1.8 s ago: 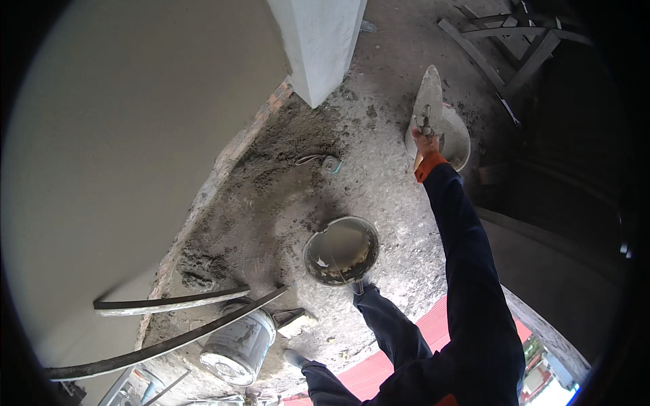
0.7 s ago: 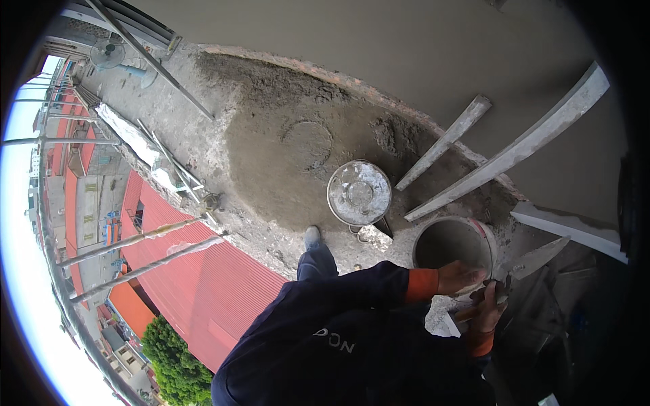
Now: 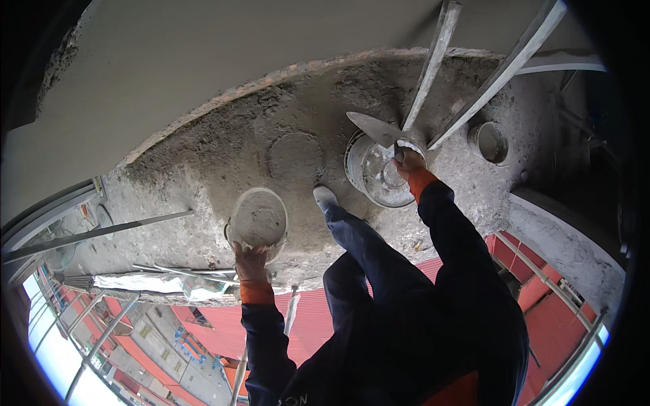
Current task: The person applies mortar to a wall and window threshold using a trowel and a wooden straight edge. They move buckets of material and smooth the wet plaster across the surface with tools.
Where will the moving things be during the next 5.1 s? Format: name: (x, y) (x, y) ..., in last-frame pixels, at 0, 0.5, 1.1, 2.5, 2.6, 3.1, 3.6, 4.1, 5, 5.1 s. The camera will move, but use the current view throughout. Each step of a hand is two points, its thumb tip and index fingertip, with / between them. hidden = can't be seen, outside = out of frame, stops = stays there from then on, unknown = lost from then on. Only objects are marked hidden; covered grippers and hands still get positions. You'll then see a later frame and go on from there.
pointed trowel with wooden handle: (381, 133) (431, 151) (360, 172) (416, 104) (414, 101) (347, 107) (405, 83) (371, 85) (349, 97) (398, 85)
small white cement bucket: (258, 221) (232, 203) (223, 194) stops
large upturned paint bucket: (384, 171) (399, 192) (391, 185) stops
left hand: (234, 243)/(249, 239) (204, 218)/(217, 224) (203, 210)/(213, 214) (293, 137)/(289, 131) (292, 133)/(288, 127) (285, 126)/(278, 119) (274, 134)/(267, 127) (270, 129)/(262, 122) stops
right hand: (393, 158)/(400, 147) (427, 176)/(434, 178) (361, 199)/(374, 195) (398, 106)/(403, 111) (398, 106)/(402, 110) (343, 119)/(352, 114) (396, 92)/(400, 93) (366, 97)/(372, 95) (351, 108)/(357, 99) (385, 99)/(392, 97)

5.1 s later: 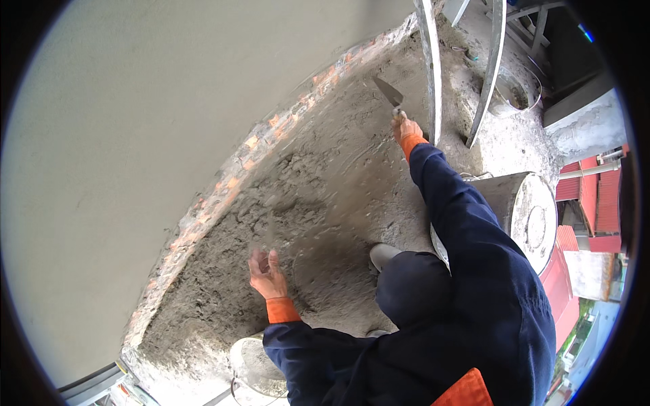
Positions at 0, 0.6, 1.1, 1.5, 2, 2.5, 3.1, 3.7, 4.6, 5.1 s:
pointed trowel with wooden handle: (391, 95) (328, 159) (409, 124) (377, 159) (334, 159) (297, 198) (276, 306) (260, 269) stops
left hand: (273, 251)/(256, 249) (274, 240)/(259, 238) (276, 235)/(259, 232) (277, 235)/(260, 232) (256, 248)/(241, 247) (301, 245)/(281, 237) (266, 321)/(242, 325) (240, 348)/(222, 351) (231, 345)/(216, 348) (232, 339)/(218, 341)
right hand: (389, 123)/(395, 116) (336, 175)/(340, 164) (405, 159)/(413, 148) (380, 194)/(389, 177) (352, 186)/(354, 167) (329, 205)/(321, 186) (272, 294)/(277, 288) (265, 274)/(271, 273) (269, 270)/(277, 274) (261, 276)/(269, 270)

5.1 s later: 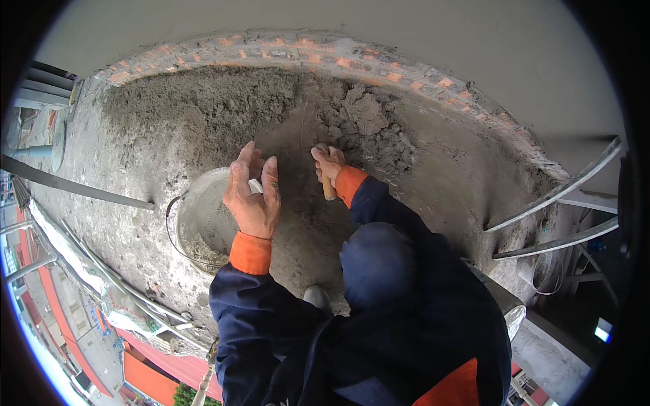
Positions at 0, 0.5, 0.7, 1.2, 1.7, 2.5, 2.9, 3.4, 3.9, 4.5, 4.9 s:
pointed trowel with wooden handle: (318, 142) (379, 168) (337, 234) (358, 173) (308, 196) (396, 119) (376, 144) (369, 138) (295, 138) (297, 163) (318, 161)
small white cement bucket: (211, 218) (211, 218) (211, 218) (211, 218) (211, 218) (211, 218) (223, 222) (233, 209) (276, 173) (281, 171) (273, 171)
left hand: (272, 160)/(251, 145) (229, 157)/(208, 146) (231, 154)/(210, 143) (230, 156)/(212, 142) (223, 160)/(202, 147) (186, 241)/(152, 239) (208, 258)/(205, 249) (208, 253)/(211, 250) (238, 204)/(240, 201) (243, 192)/(244, 189) (225, 192)/(228, 189)
right hand: (312, 150)/(320, 153) (388, 167)/(379, 176) (341, 239)/(343, 238) (372, 173)/(374, 183) (318, 200)/(324, 200) (406, 152)/(408, 137) (393, 174)/(398, 179) (389, 172)/(394, 155) (323, 155)/(325, 144) (324, 174)/(330, 155) (361, 171)/(362, 156)

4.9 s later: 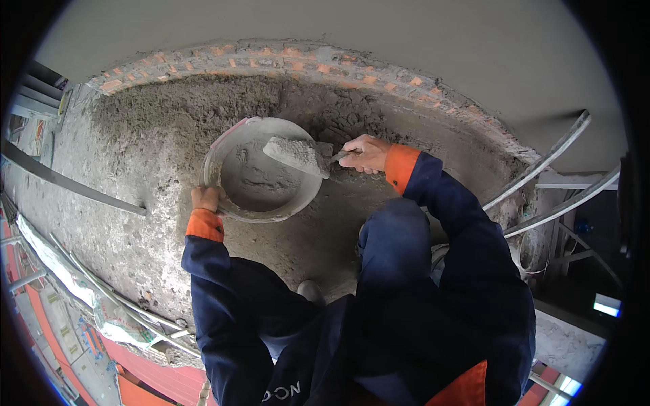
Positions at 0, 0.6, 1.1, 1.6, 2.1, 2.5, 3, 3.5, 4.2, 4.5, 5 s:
pointed trowel with wooden handle: (305, 156) (359, 132) (392, 123) (376, 121) (288, 147) (284, 184) (312, 152) (359, 108) (362, 101) (363, 126) (401, 124)
left hand: (218, 192)/(219, 189) (209, 191)/(208, 192) (207, 190)/(207, 190) (208, 190)/(205, 190) (223, 166)/(216, 169) (235, 149)/(228, 161) (208, 173)/(206, 177) (205, 174)/(199, 179) (196, 179)/(195, 184) (194, 181)/(196, 186) (193, 183)/(194, 190)
right hand: (344, 162)/(344, 151) (376, 153)/(385, 147) (399, 148)/(409, 139) (391, 161)/(397, 148) (326, 160)/(329, 143) (307, 184)/(312, 169) (357, 158)/(357, 147) (383, 132)/(387, 119) (378, 118)/(382, 112) (389, 146)/(391, 135) (417, 129)/(421, 132)

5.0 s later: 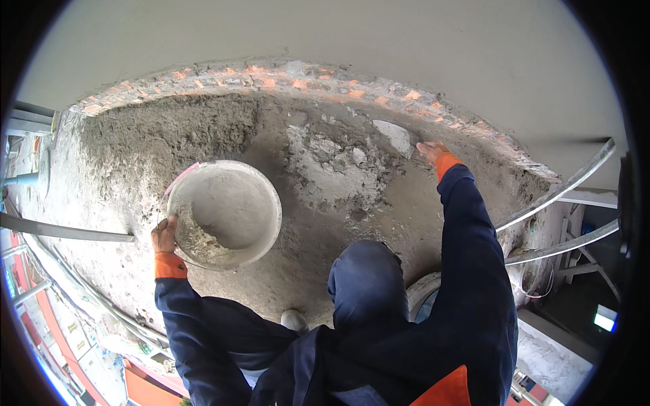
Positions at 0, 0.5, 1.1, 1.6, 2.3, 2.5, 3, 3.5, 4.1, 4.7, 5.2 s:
pointed trowel with wooden handle: (398, 138) (395, 132) (354, 108) (358, 136) (308, 99) (327, 123) (386, 152) (378, 160) (454, 231) (374, 200) (338, 184)
small white cement bucket: (223, 215) (223, 219) (224, 218) (225, 215) (223, 218) (224, 215) (223, 210) (219, 206) (212, 197) (224, 198) (202, 207)
left hand: (171, 216)/(174, 220) (171, 218)/(175, 222) (170, 217)/(175, 221) (172, 216)/(176, 218) (171, 217)/(175, 218) (172, 216)/(174, 215) (172, 210)/(176, 211) (169, 206)/(172, 206) (165, 199)/(169, 200) (171, 201)/(173, 203) (161, 231)/(170, 236)
right hand: (416, 145)/(421, 147) (414, 144)/(422, 140) (374, 130)/(384, 125) (375, 158)/(382, 150) (330, 118)/(335, 110) (346, 136)/(350, 127) (400, 183)/(409, 176) (379, 186)/(388, 185) (438, 238)/(436, 244) (367, 212)/(361, 223) (351, 226)/(358, 220)

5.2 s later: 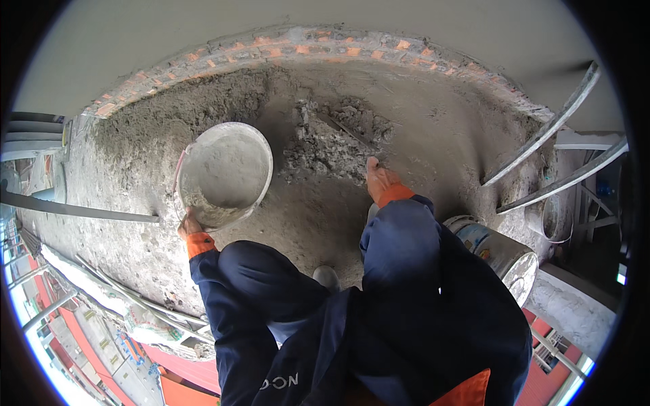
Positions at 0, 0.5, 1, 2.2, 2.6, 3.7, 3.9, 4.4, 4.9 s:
pointed trowel with wooden handle: (350, 136) (388, 142) (283, 200) (370, 144) (357, 149) (327, 162) (320, 165) (313, 128) (363, 148)
left hand: (186, 203)/(195, 209) (180, 203)/(186, 207) (180, 205)/(188, 209) (164, 208)/(139, 204) (399, 179)/(378, 148) (394, 231)/(397, 218) (403, 239)/(406, 219) (392, 255)/(398, 227) (367, 257)/(365, 228)
right hand: (369, 174)/(374, 168) (422, 167)/(425, 147) (305, 227)/(309, 211) (371, 137)/(366, 145) (297, 225)/(300, 216) (332, 168)/(332, 175) (321, 170)/(322, 178) (314, 135)/(311, 144) (368, 175)/(363, 182)

